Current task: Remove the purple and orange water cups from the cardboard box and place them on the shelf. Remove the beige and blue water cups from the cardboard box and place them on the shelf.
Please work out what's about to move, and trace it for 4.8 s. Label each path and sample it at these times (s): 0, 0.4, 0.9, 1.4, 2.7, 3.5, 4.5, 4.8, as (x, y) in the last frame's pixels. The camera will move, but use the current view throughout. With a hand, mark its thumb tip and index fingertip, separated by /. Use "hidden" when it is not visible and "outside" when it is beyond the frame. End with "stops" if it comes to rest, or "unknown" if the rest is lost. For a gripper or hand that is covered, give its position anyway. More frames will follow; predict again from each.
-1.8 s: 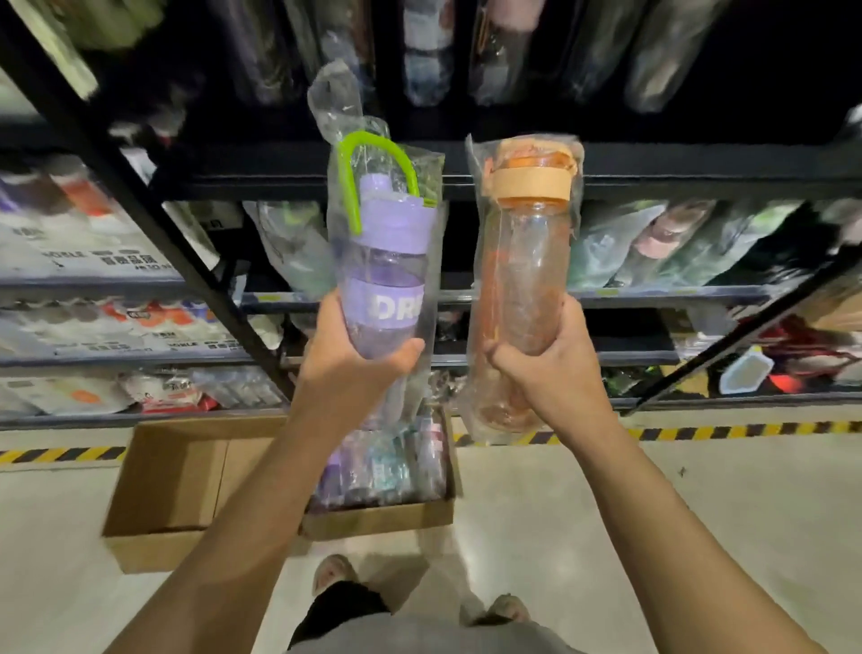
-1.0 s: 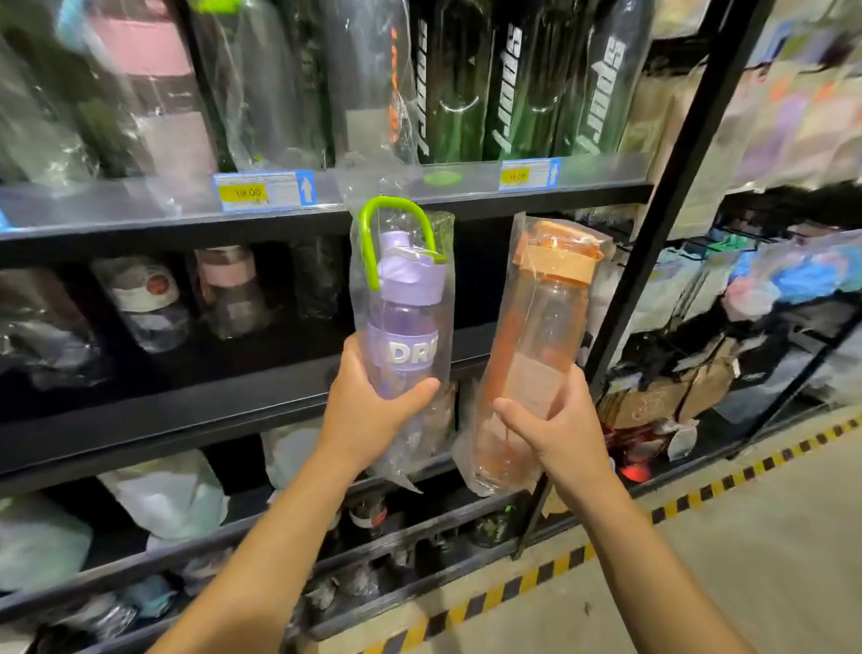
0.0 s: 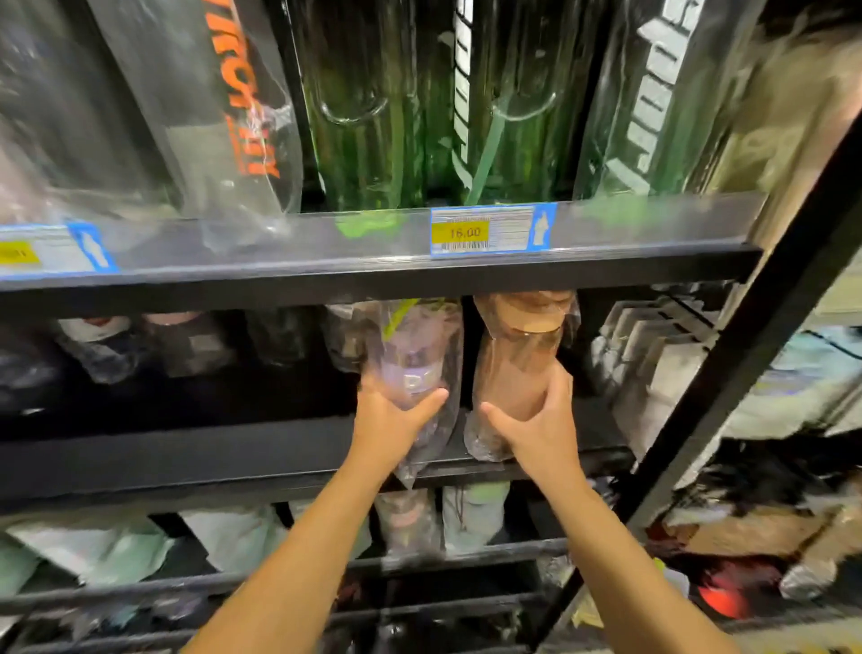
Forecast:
purple bottle with green handle and white lettering: (415, 375) (425, 359) (441, 350) (436, 347) (432, 319) stops
orange bottle: (516, 371) (522, 353) (518, 341) (507, 334) (502, 321) hidden hidden hidden
left hand: (445, 389)/(407, 392) (453, 402)/(419, 405) (460, 374)/(423, 347) (450, 337)/(422, 315) (331, 499)/(297, 458) outside outside outside
right hand: (482, 406)/(526, 365) (485, 393)/(530, 374) (492, 377)/(530, 334) (485, 342)/(521, 310) (437, 494)/(454, 438) outside outside outside

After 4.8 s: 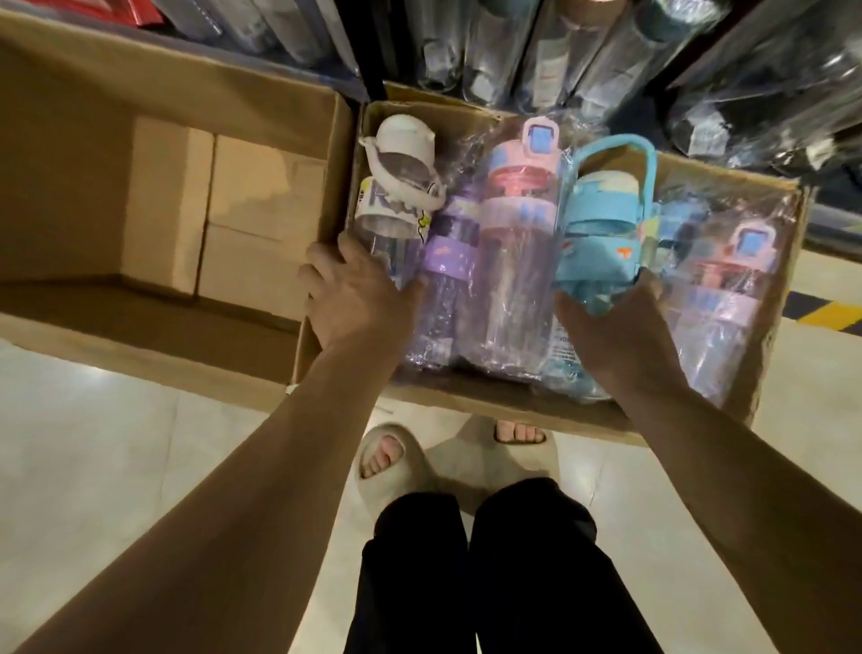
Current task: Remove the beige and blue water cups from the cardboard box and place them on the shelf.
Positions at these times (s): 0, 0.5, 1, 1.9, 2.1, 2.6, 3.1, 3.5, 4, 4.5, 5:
blue bottle with loop handle: (595, 270) (647, 278) hidden hidden hidden hidden hidden hidden hidden hidden hidden
left hand: (425, 276)/(350, 241) (420, 272)/(344, 260) unknown
right hand: (554, 290)/(608, 270) (594, 293)/(643, 267) unknown

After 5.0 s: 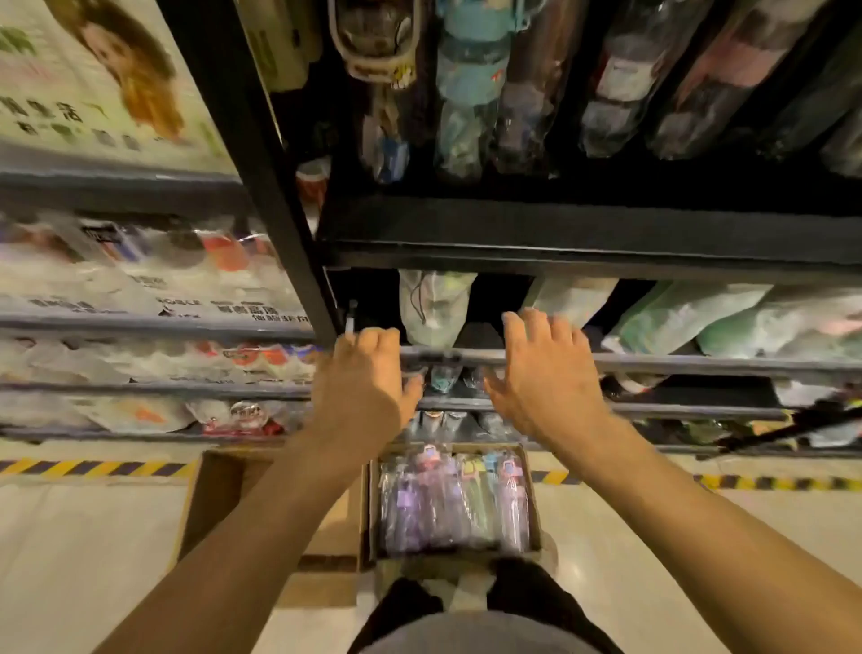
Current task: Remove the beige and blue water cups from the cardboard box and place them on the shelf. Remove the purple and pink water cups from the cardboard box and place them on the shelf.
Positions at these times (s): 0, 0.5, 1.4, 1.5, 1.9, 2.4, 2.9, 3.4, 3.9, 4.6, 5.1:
purple bottle with dotted band: (407, 510) (407, 510) (409, 507) (410, 506) (413, 504) (423, 458) (449, 361) (561, 194) (592, 145) (610, 115) (615, 110)
pink bottle with blue latch: (434, 492) (434, 492) (430, 491) (431, 491) (450, 494) (485, 447) (626, 368) (850, 203) (817, 136) (759, 115) (723, 113)
left hand: (419, 373)/(395, 338) (424, 523)/(407, 507) (425, 534)/(399, 510) (425, 536)/(402, 512) (422, 534)/(419, 524) (437, 515)/(424, 474) (463, 458)/(428, 356) (588, 284)/(525, 195) (601, 214)/(547, 153) (610, 199)/(550, 176) (596, 189)/(558, 135)
right hand: (478, 369)/(510, 318) (466, 514)/(488, 482) (418, 512)/(448, 489) (419, 512)/(446, 490) (441, 515)/(463, 494) (478, 492)/(493, 457) (565, 428)/(613, 359) (711, 268)/(783, 214) (721, 194)/(787, 140) (664, 186)/(703, 197) (665, 190)/(708, 141)

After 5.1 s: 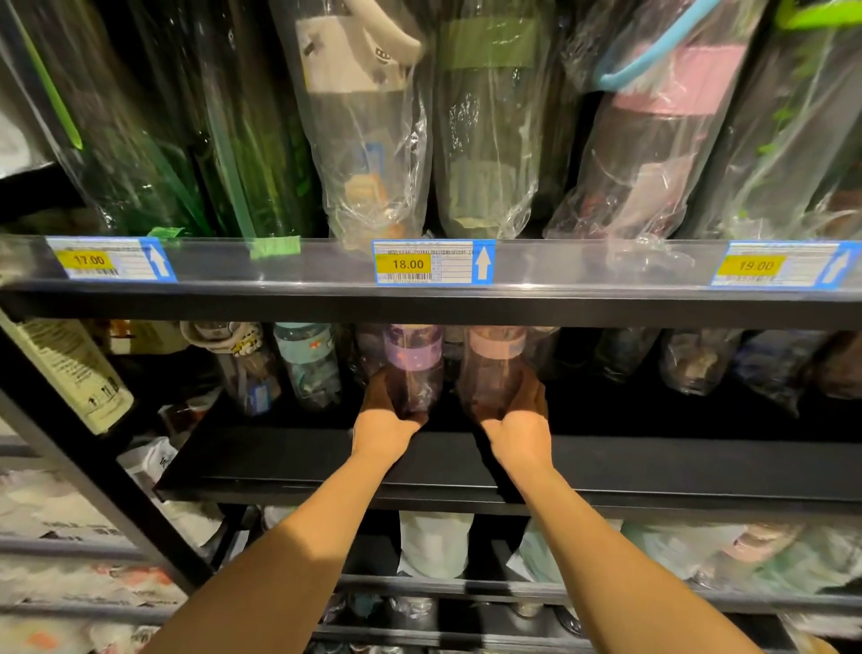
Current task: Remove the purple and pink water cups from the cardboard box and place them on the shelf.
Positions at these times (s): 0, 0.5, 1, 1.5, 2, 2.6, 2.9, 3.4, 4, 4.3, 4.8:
purple bottle with green handle and plain band: outside outside outside outside outside outside outside outside outside outside (558, 507)
left hand: (425, 419)/(392, 374) (414, 425)/(381, 418) (300, 570)/(288, 526) outside outside outside outside outside outside outside/(266, 595) (592, 557)/(514, 455)
right hand: (485, 420)/(521, 376) (483, 419)/(511, 436) (385, 581)/(431, 540) outside outside outside outside outside outside outside (774, 602)/(848, 545)

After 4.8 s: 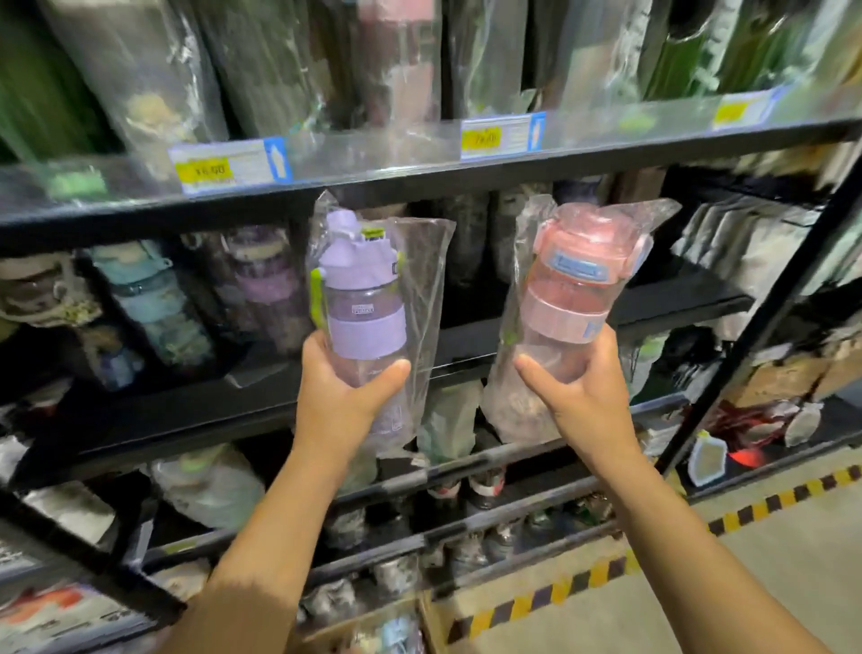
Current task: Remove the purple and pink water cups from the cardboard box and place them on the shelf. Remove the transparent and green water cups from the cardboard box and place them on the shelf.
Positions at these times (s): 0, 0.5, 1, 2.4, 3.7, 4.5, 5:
purple bottle with green handle and plain band: (366, 330) (438, 282) (435, 280) (422, 272) (422, 260) stops
pink bottle with blue latch: (563, 321) (557, 270) (523, 265) (495, 256) (498, 246) stops
left hand: (406, 366)/(349, 324) (481, 311)/(418, 276) (463, 297)/(416, 296) (450, 293)/(396, 275) (345, 450)/(326, 447) outside outside
right hand: (521, 358)/(561, 314) (526, 304)/(555, 267) (502, 291)/(528, 269) (489, 304)/(507, 313) (405, 431)/(423, 385) outside outside

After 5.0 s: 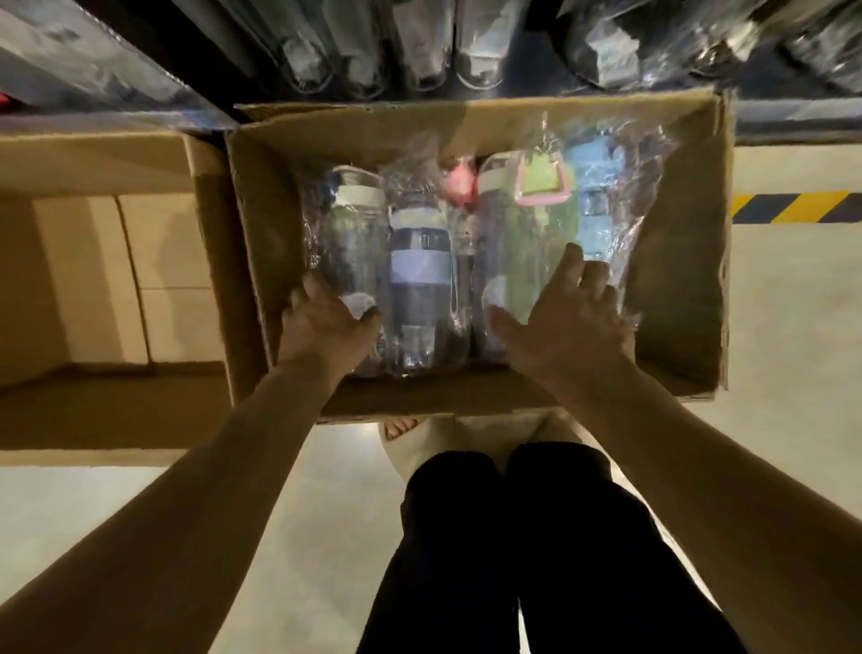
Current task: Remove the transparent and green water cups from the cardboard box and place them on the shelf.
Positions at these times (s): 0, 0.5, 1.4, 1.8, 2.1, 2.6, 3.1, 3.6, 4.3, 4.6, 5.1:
left hand: (383, 307)/(323, 273) (392, 287)/(352, 292) unknown
right hand: (484, 305)/(571, 243) (505, 300)/(581, 246) unknown

